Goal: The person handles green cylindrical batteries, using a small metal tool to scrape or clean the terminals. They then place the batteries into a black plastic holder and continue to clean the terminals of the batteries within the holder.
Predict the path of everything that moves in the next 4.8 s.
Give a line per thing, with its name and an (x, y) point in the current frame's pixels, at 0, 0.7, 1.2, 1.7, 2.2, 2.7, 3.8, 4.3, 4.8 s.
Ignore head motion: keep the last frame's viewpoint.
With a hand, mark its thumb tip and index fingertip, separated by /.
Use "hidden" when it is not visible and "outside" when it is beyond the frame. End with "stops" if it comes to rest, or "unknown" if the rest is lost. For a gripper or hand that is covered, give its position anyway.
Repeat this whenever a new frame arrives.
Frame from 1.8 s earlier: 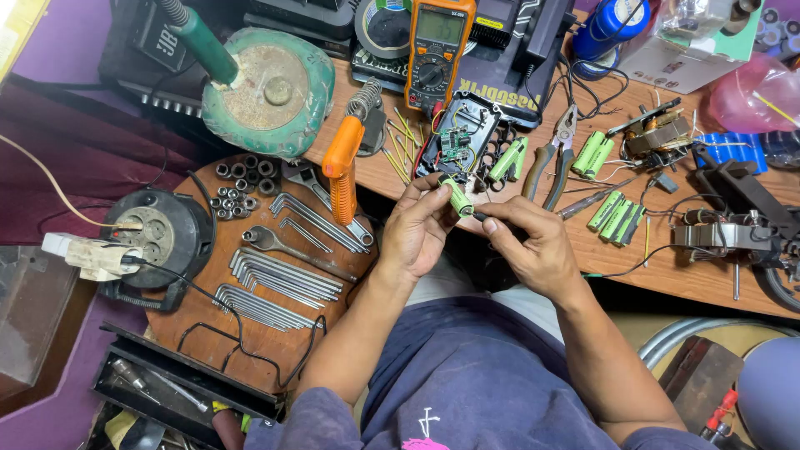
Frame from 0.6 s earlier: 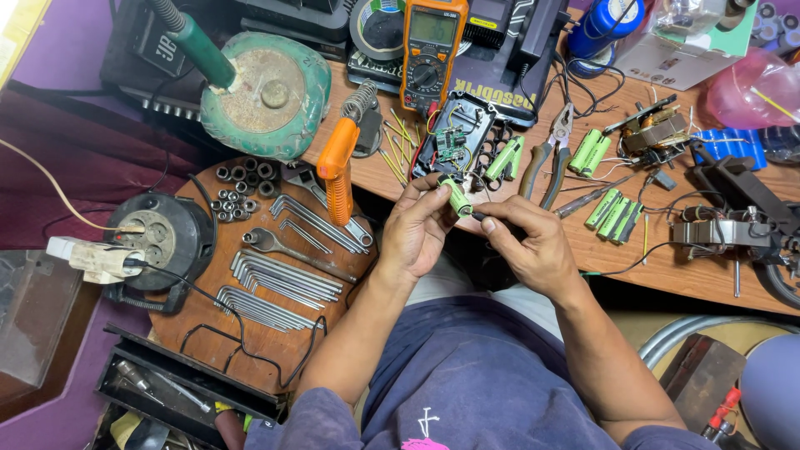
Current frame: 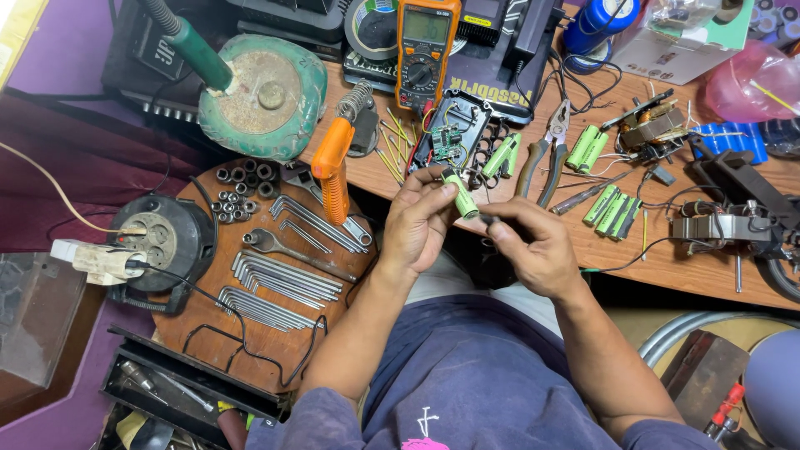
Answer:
small dark metal tool with wire: (491, 221) (629, 179) (627, 169) (626, 164) (625, 163) (595, 170) (547, 240) (539, 236) (539, 229)
green cylindrical battery: (461, 196) (572, 138) (581, 116) (578, 122) (576, 130) stops
green cylindrical battery: (498, 157) (498, 157) (498, 157) (498, 157) hidden hidden (483, 223) stops
left hand: (452, 187)/(443, 170) (572, 151)/(567, 124) (573, 126)/(571, 109) (571, 130)/(569, 117) (538, 137)/(536, 126) (494, 144)/(495, 130) (488, 230)/(491, 206) (479, 227)/(483, 200) (481, 229)/(485, 204)
right hand: (490, 224)/(478, 208) (597, 165)/(598, 166) (597, 161)/(596, 158) (594, 158)/(593, 155) (590, 161)/(589, 160) (566, 167)/(565, 163) (500, 224)/(502, 214) (493, 223)/(496, 213) (496, 219)/(495, 210)

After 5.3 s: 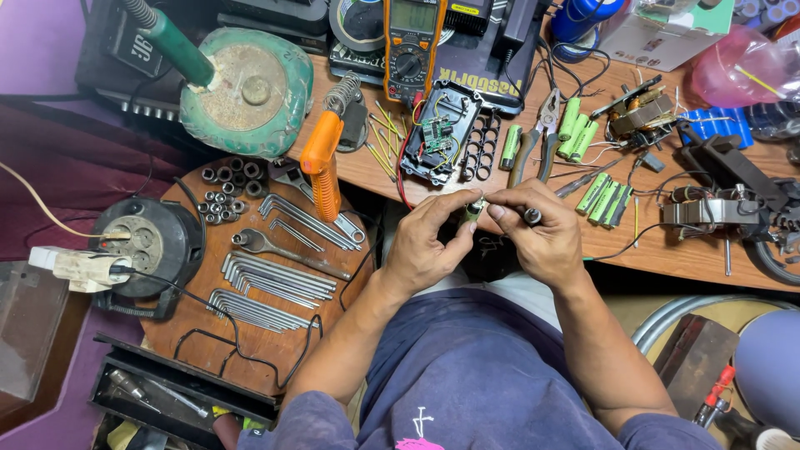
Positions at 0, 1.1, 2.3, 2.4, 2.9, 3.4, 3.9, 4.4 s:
small dark metal tool with wire: (530, 216) (527, 215) (477, 212) (476, 210) (477, 210) stops
green cylindrical battery: (474, 212) (477, 220) (449, 188) (450, 188) (450, 187) (453, 187) stops
left hand: (475, 222)/(479, 192) (475, 227)/(480, 202) (434, 184)/(434, 172) stops
right hand: (491, 205)/(487, 198) (490, 204)/(486, 196) (479, 214)/(469, 194) (479, 213)/(466, 194) (482, 213)/(469, 195) stops

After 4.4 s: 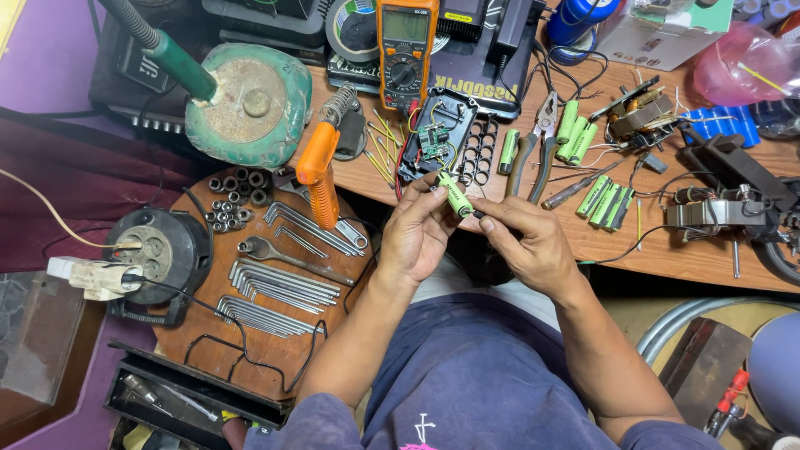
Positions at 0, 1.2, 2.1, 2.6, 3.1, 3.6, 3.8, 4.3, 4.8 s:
small dark metal tool with wire: (482, 216) (595, 203) (589, 203) (587, 204) (548, 234) (524, 245) (523, 245) (522, 240) (515, 232)
green cylindrical battery: (455, 195) (498, 186) (496, 192) stops
green cylindrical battery: (508, 151) (508, 151) (517, 151) (522, 150) (484, 220) (470, 221) (468, 219) (474, 215) (453, 205)
left hand: (441, 191)/(438, 176) (494, 199)/(490, 176) (501, 160)/(519, 135) (522, 168)/(539, 131) (481, 201)/(489, 192) (472, 230)/(468, 203) (468, 227)/(465, 198) (472, 229)/(478, 213) (444, 197)/(439, 181)
right hand: (485, 218)/(472, 199) (557, 188)/(553, 178) (552, 191)/(548, 180) (552, 191)/(547, 177) (497, 218)/(494, 203) (484, 225)/(481, 207) (488, 223)/(480, 207) (488, 220)/(480, 208) (518, 228)/(495, 179)

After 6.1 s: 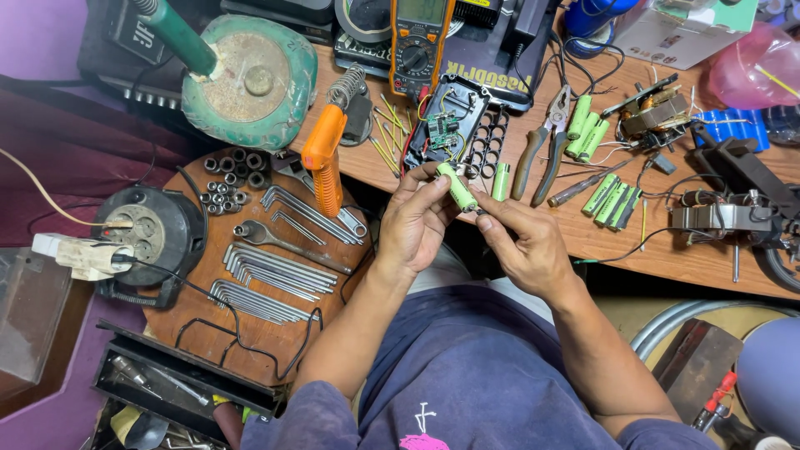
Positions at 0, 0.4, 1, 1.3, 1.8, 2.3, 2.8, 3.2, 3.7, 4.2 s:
small dark metal tool with wire: (482, 214) (484, 213) (603, 220) (662, 230) (665, 234) (655, 231) (648, 231) (621, 224) (571, 233) (537, 229)
green cylindrical battery: (500, 181) (500, 181) (500, 181) (500, 181) (500, 181) (500, 181) (500, 181) (501, 181) (500, 202) (476, 212)
green cylindrical battery: (456, 188) (458, 187) (558, 213) (583, 178) (588, 182) (594, 188) (592, 200) stops
left hand: (443, 178)/(439, 165) (445, 180)/(439, 166) (558, 210)/(554, 167) (578, 190)/(574, 166) (578, 193)/(575, 177) (581, 195)/(576, 192) (543, 185)/(542, 177) (497, 200)/(492, 178) (492, 216)/(496, 192) (479, 225)/(469, 194)
right hand: (476, 217)/(465, 189) (480, 215)/(467, 188) (569, 201)/(567, 190) (635, 208)/(627, 195) (638, 212)/(629, 201) (628, 210)/(620, 199) (620, 209)/(612, 197) (590, 208)/(582, 197) (532, 216)/(537, 193) (497, 214)/(494, 199)

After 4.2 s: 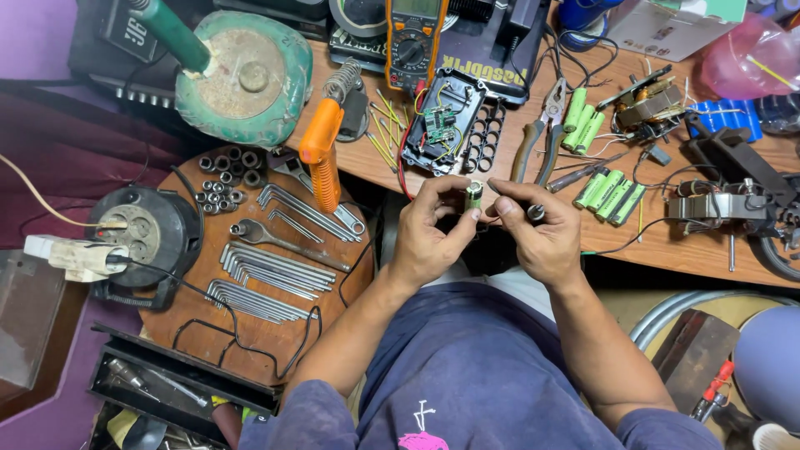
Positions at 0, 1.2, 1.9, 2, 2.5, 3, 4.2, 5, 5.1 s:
small dark metal tool with wire: (535, 214) (526, 207) (481, 205) (481, 204) (484, 204) (560, 201) (615, 206) (625, 215) (606, 222)
green cylindrical battery: (574, 109) (574, 109) (574, 109) (574, 109) (574, 109) (574, 109) (572, 105) (569, 155) (555, 173)
green cylindrical battery: (474, 198) (469, 202) (457, 183) (457, 183) (459, 182) (499, 198) hidden hidden hidden
left hand: (477, 211)/(467, 180) (466, 194)/(455, 175) (439, 170)/(439, 165) (440, 171)/(438, 165) (443, 172)/(439, 166) (494, 185)/(487, 165) (575, 124)/(563, 105) (555, 177)/(553, 155) (541, 190)/(539, 169)
right hand: (495, 199)/(492, 185) (501, 207)/(503, 159) (486, 209)/(475, 187) (485, 209)/(476, 189) (489, 207)/(477, 188) (521, 189)/(521, 148) (584, 186)/(579, 174) (593, 188)/(585, 172) (575, 194)/(567, 178)

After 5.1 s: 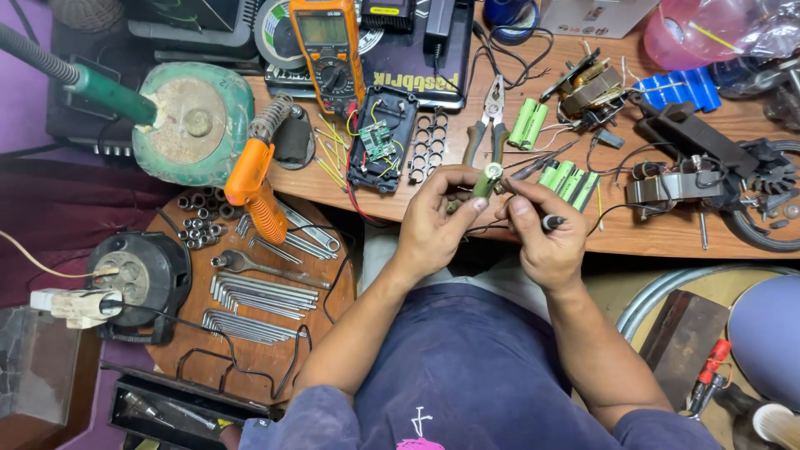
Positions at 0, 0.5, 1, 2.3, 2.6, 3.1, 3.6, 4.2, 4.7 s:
small dark metal tool with wire: (551, 222) (497, 236) (487, 230) (440, 222) (441, 223) (519, 202) (570, 187) stops
green cylindrical battery: (486, 181) (423, 216) (419, 220) (415, 201) (416, 200) (474, 215) (521, 81) (514, 75) (514, 75)
left hand: (480, 199)/(477, 178) (437, 225)/(432, 192) (434, 226)/(416, 184) (408, 199)/(402, 176) (409, 199)/(402, 176) (480, 228)/(474, 178) (514, 97)/(522, 72) (512, 128)/(534, 88) (510, 140)/(523, 104)
right hand: (516, 198)/(508, 182) (460, 216)/(451, 205) (447, 215)/(446, 187) (438, 224)/(437, 229) (439, 226)/(438, 228) (493, 193)/(487, 183) (543, 172)/(532, 163) stops

